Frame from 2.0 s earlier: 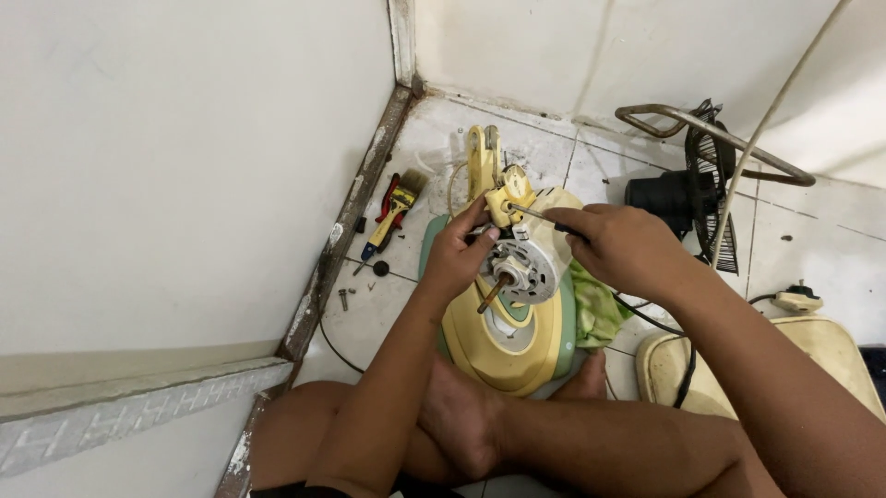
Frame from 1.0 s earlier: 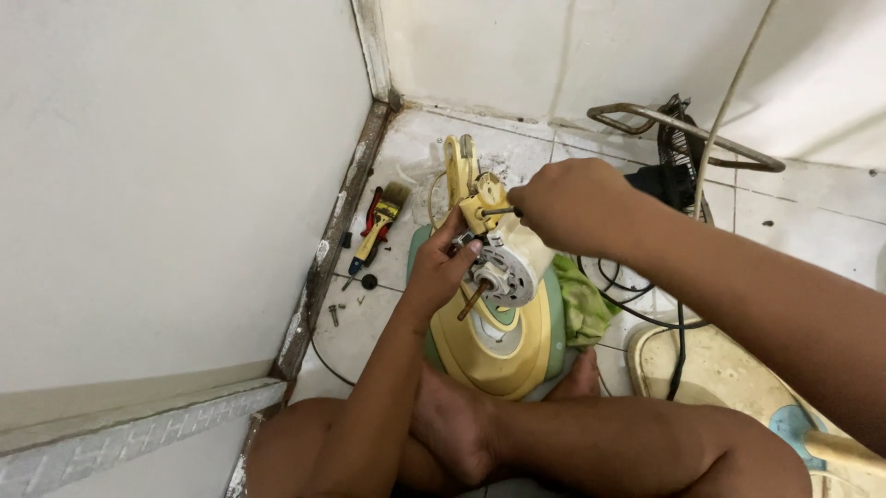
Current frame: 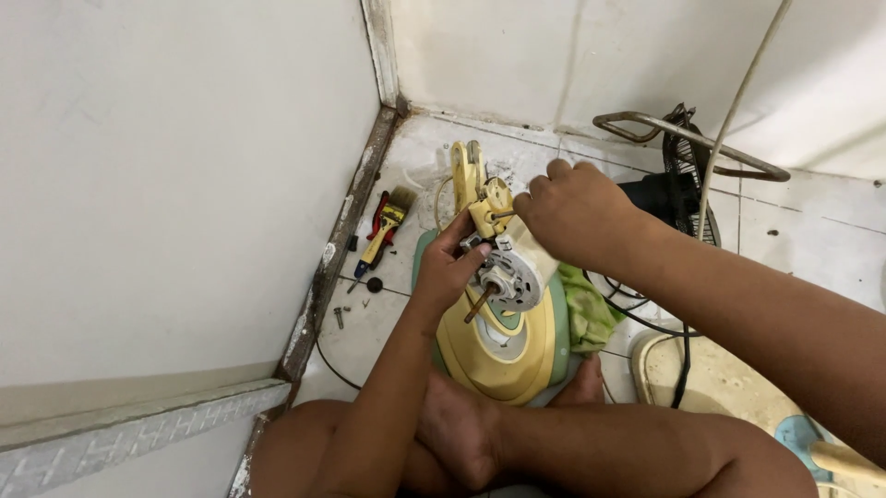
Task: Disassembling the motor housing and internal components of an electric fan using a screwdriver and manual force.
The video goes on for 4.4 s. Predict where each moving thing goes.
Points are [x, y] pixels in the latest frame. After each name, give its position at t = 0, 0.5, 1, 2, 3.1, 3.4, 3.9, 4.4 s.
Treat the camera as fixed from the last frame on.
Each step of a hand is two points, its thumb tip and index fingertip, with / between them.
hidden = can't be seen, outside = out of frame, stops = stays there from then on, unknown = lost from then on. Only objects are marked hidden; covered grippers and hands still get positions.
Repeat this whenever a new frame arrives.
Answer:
right hand: [545, 212]/[539, 201] [554, 211]/[536, 205] [550, 209]/[537, 201] [506, 219]/[511, 216] [495, 225]/[508, 213] [503, 224]/[511, 214] [509, 224]/[511, 217] [504, 225]/[503, 217]

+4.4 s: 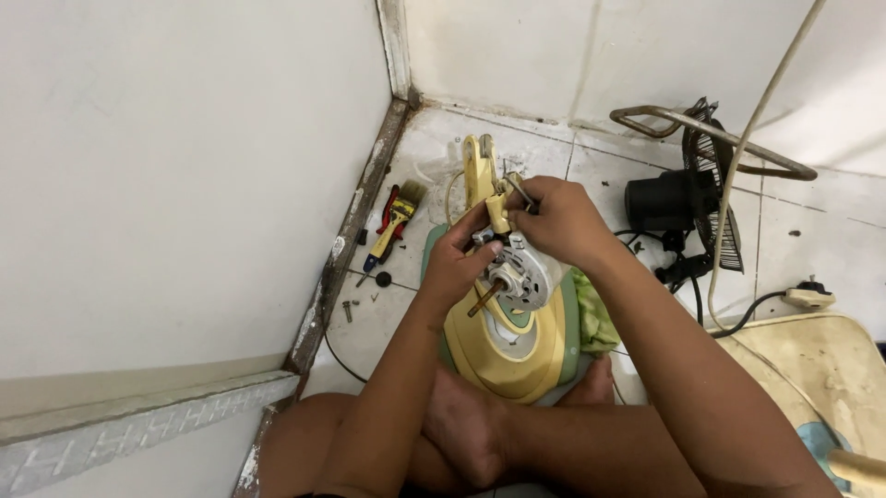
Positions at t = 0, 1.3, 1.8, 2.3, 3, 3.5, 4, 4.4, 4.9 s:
black-handled screwdriver: [526, 198] [532, 198] [564, 192] [558, 217] [615, 264] [636, 294] [620, 289] [612, 292] [608, 293]
cream fan motor housing: [527, 271] [530, 270] [532, 262] [530, 251] stops
yellow-handled paintbrush: [397, 219] [397, 219] [397, 219] [397, 219] [397, 219] [397, 219] [391, 219] [407, 196] [410, 196]
small metal bolt: hidden hidden [521, 203] [482, 251] hidden hidden hidden hidden hidden
left hand: [502, 246]/[487, 201] [502, 247]/[487, 206] [493, 253]/[488, 213] [507, 251]/[508, 224] [350, 297]/[359, 290] [344, 287]/[344, 291] [365, 270]/[362, 257] [376, 219]/[364, 211] [376, 198]/[372, 195]
right hand: [514, 221]/[513, 213] [521, 223]/[520, 210] [542, 207]/[548, 201] [521, 237]/[533, 224] [580, 272]/[582, 251] [607, 300]/[608, 287] [599, 295]/[601, 288] [593, 298]/[594, 291] [591, 299]/[594, 294]

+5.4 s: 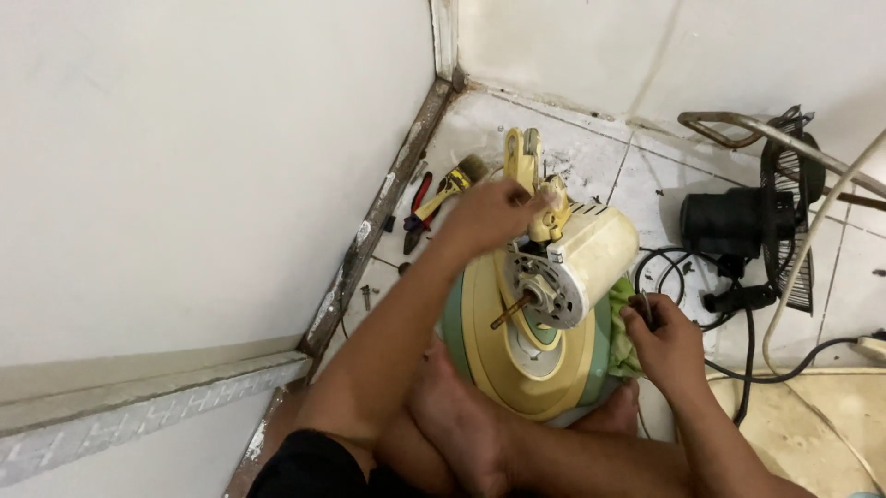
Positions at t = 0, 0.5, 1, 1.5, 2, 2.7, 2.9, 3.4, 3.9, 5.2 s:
black-handled screwdriver: [648, 311] [640, 312] [625, 315] [622, 332] [613, 305] [633, 276] [634, 283] [638, 281] [656, 277] [630, 317]
cream fan motor housing: [580, 264] [572, 252] [577, 247] [575, 234] [594, 220] [607, 213] [610, 218] [609, 225] [608, 242] [616, 241]
yellow plastic pivot bracket: [551, 209] [550, 199] [546, 198] [530, 197] [540, 200] [530, 199] [539, 203] [543, 210] [533, 212] [542, 199]
left hand: [545, 202]/[527, 206] [541, 209]/[514, 210] [545, 206]/[520, 215] [523, 209]/[509, 216] [537, 215]/[515, 210] [509, 200]/[511, 209] [517, 206]/[519, 208] [554, 247]/[528, 215] [517, 221]/[522, 212] [557, 222]/[566, 216]
right hand: [627, 312]/[633, 304] [621, 309]/[626, 303] [590, 307]/[629, 264] [618, 276]/[630, 246] [631, 247]/[597, 242] [611, 266]/[646, 198] [632, 259]/[643, 209] [645, 257]/[644, 212] [671, 254]/[652, 239] [674, 235]/[621, 238]

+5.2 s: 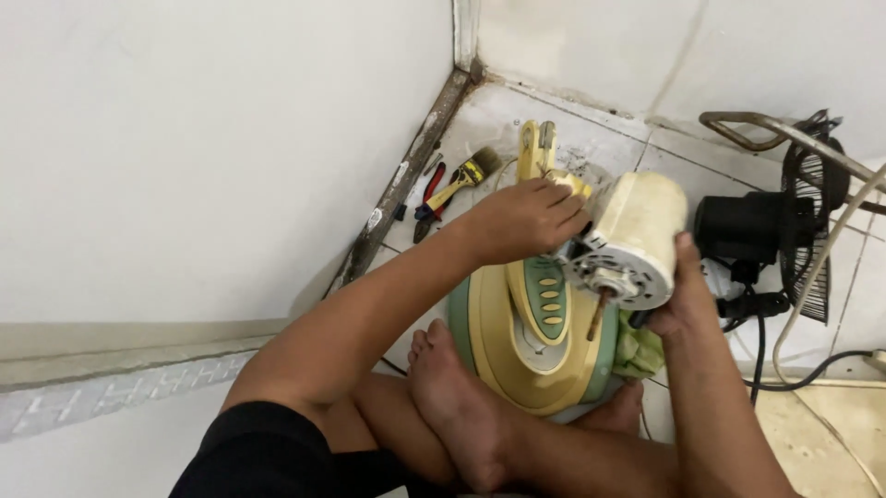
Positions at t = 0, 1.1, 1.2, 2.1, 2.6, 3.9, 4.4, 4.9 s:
black-handled screwdriver: [640, 317] [690, 300] [699, 291] [721, 276] [649, 355] [655, 327] [651, 312] [646, 294]
cream fan motor housing: [630, 239] [670, 232] [676, 227] [669, 254] [639, 295] [620, 279] [645, 275] [698, 202]
yellow plastic pivot bracket: [565, 187] [574, 179] [573, 183] [561, 221] [561, 221] [561, 221] [561, 221] [580, 162]
left hand: [574, 214]/[584, 209] [561, 210]/[582, 197] [564, 196]/[575, 201] [567, 266]/[573, 232] [563, 304]/[547, 266] [545, 283]/[548, 260] [550, 281]/[557, 256] [553, 157]/[546, 154]
right hand: [692, 236]/[636, 237] [718, 242]/[694, 219] [724, 245]/[705, 215] [710, 291]/[705, 240] [663, 328]/[681, 278] [685, 290]/[660, 289] [708, 299]/[650, 263] [762, 235]/[709, 185]

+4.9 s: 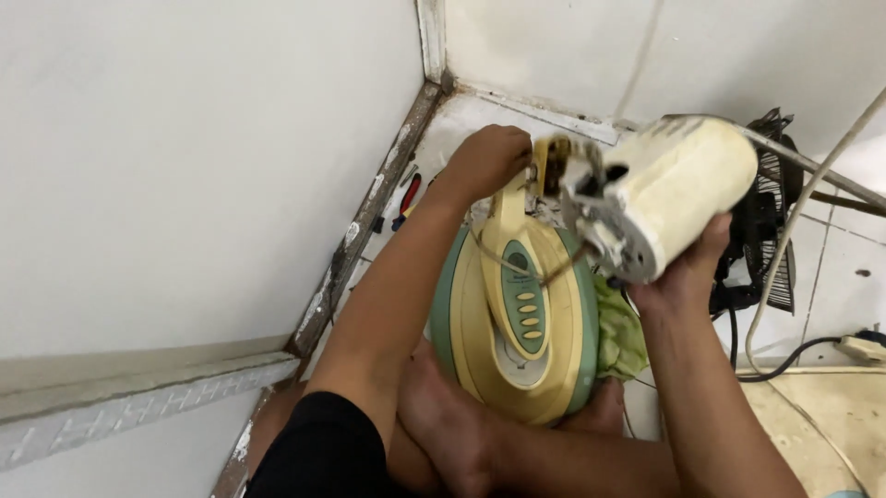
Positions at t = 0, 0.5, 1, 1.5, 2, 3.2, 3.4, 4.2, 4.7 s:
black-handled screwdriver: [623, 288] [602, 208] [619, 273] [634, 332] [637, 347] [716, 343] [789, 384] [697, 448] [656, 476]
cream fan motor housing: [664, 195] [640, 114] [662, 207] [596, 282] [577, 286] [674, 281] [747, 310] [640, 435] [615, 410]
yellow and green fan base: [516, 315] [516, 315] [516, 315] [516, 315] [516, 315] [532, 300] [546, 245] [570, 226] [566, 235]
yellow plastic pivot bracket: [548, 163] [533, 125] [537, 155] [534, 163] [534, 163] [584, 158] [720, 182] [604, 347] [604, 347]
left hand: [527, 161]/[520, 158] [517, 141]/[514, 140] [516, 173]/[506, 137] [554, 321]/[512, 247] [512, 335]/[497, 250] [568, 181]/[533, 130] [669, 174]/[680, 74] [606, 305]/[684, 311] [571, 295]/[623, 264]
right hand: [724, 222]/[675, 178] [709, 130]/[651, 112] [731, 232]/[676, 196] [601, 319]/[709, 274] [622, 303]/[661, 252] [759, 299]/[746, 263] [861, 358]/[802, 308] [740, 459]/[669, 417] [708, 432]/[656, 409]

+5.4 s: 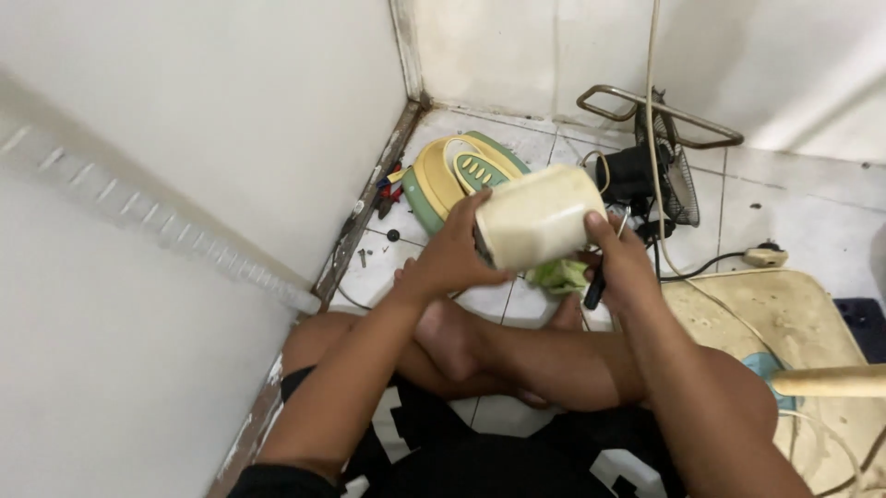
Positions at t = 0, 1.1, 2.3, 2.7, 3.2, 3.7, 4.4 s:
black-handled screwdriver: [602, 271] [571, 231] [588, 227] [570, 244] [569, 239] [538, 260] [579, 262]
cream fan motor housing: [540, 216] [505, 243] [475, 193] [469, 196] [491, 199] [473, 191] [471, 190]
left hand: [511, 275]/[491, 186] [450, 220]/[469, 248] [417, 208]/[446, 210] [407, 214]/[440, 228] [423, 211]/[471, 230] [415, 212]/[458, 217] [410, 214]/[455, 221]
right hand: [590, 214]/[598, 213] [537, 251]/[548, 193] [577, 226]/[574, 187] [544, 264]/[540, 228] [551, 253]/[546, 225] [506, 262]/[512, 242] [557, 231]/[563, 227]

